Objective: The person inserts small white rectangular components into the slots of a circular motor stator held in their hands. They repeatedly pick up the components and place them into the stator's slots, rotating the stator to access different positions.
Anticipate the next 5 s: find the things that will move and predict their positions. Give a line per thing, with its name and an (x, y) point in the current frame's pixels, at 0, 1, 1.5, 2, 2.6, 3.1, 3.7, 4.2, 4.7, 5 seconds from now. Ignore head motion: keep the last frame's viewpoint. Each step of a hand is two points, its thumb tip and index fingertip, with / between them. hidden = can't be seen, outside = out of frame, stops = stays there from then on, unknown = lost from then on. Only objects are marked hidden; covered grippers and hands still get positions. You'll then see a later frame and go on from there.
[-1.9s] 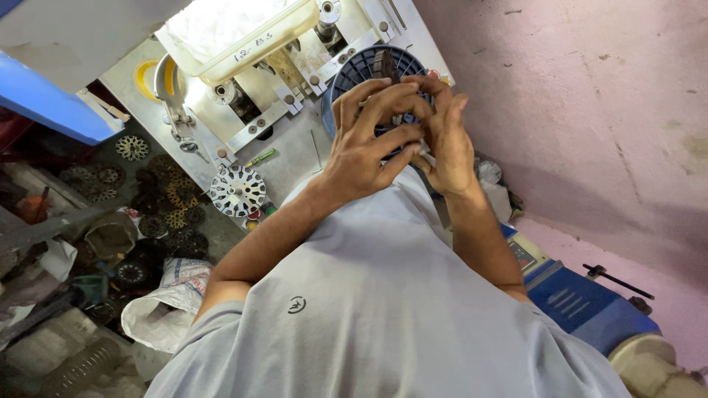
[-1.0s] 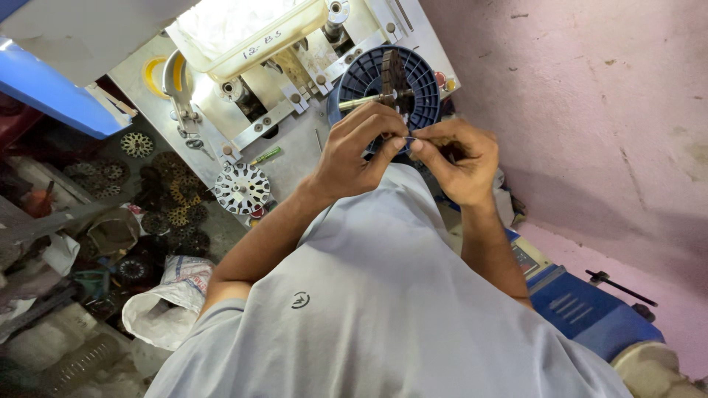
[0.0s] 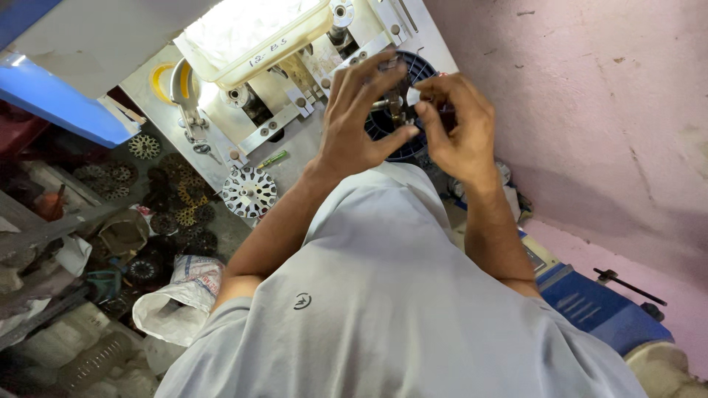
dark slotted motor stator with shaft: (397, 102) (401, 106) (405, 82) (405, 82) (405, 82) (404, 99) (401, 104) (405, 103) (420, 101) (415, 97)
small white slot insert: hidden hidden (443, 145) (417, 124) (414, 132) (410, 84) (405, 102) hidden hidden hidden
left hand: (409, 130)/(398, 79) (425, 141)/(399, 67) (439, 154)/(438, 131) (411, 121)/(406, 117) (407, 137)/(407, 135) (424, 137)/(404, 55) (425, 137)/(402, 74) (427, 140)/(402, 70) (423, 137)/(394, 58) (414, 134)/(390, 59)
right hand: (416, 102)/(419, 87) (412, 99)/(412, 94) (496, 69)/(424, 73) (425, 127)/(432, 116) (419, 135)/(422, 126) (419, 86)/(419, 77) (413, 104)/(414, 91) (379, 27)/(378, 21) (272, 28)/(273, 6) (284, 5)/(257, 2)

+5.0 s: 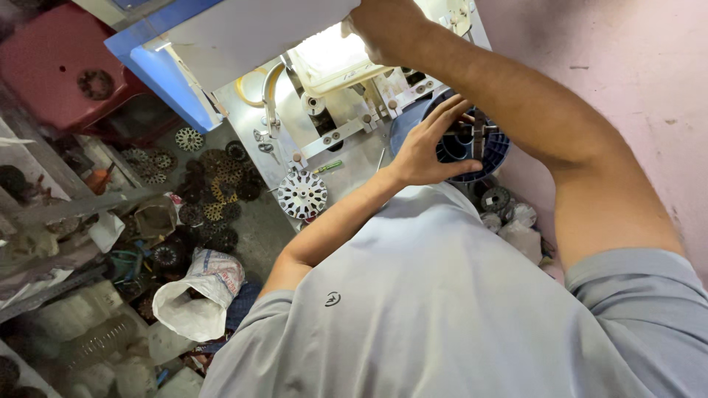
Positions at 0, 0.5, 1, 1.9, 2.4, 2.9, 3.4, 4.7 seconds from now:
dark slotted motor stator with shaft: (478, 135) (484, 128) (484, 128) (484, 128) (487, 136) (499, 142) (528, 130) (528, 130)
small white slot insert: hidden hidden (536, 168) (519, 172) (509, 131) (503, 141) hidden hidden
bunch of white slot inserts: hidden (420, 22) (532, 166) hidden hidden hidden (539, 165) hidden
left hand: (480, 168)/(470, 98) (431, 101)/(414, 73) (536, 170)/(538, 163) (511, 176)/(515, 174) (508, 184)/(502, 100) (507, 179)/(507, 109) (524, 174)/(534, 133) (522, 166)/(517, 165)
right hand: (373, 36)/(349, 30) (426, 23)/(425, 6) (551, 156)/(535, 149) (519, 178)/(528, 165) (516, 133)/(521, 123) (510, 142)/(517, 131) (567, 134)/(526, 118) (525, 170)/(531, 166)

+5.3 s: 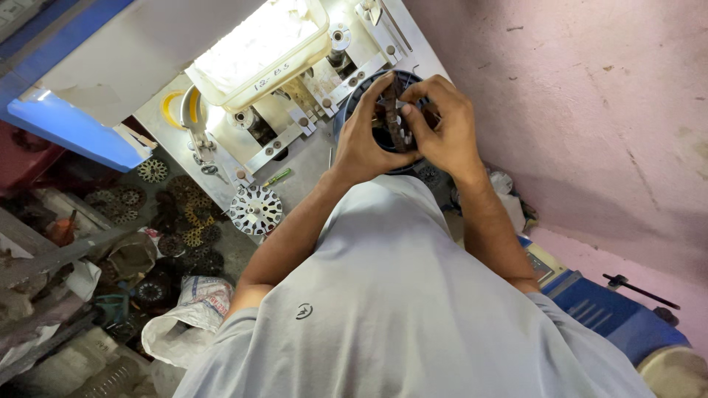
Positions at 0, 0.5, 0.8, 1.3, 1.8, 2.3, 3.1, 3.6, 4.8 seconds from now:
dark slotted motor stator with shaft: (395, 114) (396, 115) (405, 102) (405, 102) (405, 102) (405, 102) (399, 118) (395, 114) (399, 99)
small white slot insert: hidden hidden hidden hidden (411, 129) (407, 139) (402, 108) hidden hidden
bunch of white slot inserts: hidden hidden (435, 132) (434, 147) hidden hidden hidden hidden hidden
left hand: (418, 151)/(388, 77) (422, 149)/(387, 86) (424, 156)/(403, 102) (418, 148)/(413, 143) (399, 129)/(400, 122) (399, 140)/(401, 137) (416, 159)/(390, 81) (417, 141)/(386, 86) (405, 132)/(402, 124)
right hand: (407, 108)/(406, 97) (407, 117)/(408, 102) (438, 98)/(413, 79) (453, 106)/(411, 96) (418, 128)/(422, 122) (413, 136)/(415, 130) (411, 109)/(410, 100) (408, 118)/(404, 103) (417, 128)/(420, 119)

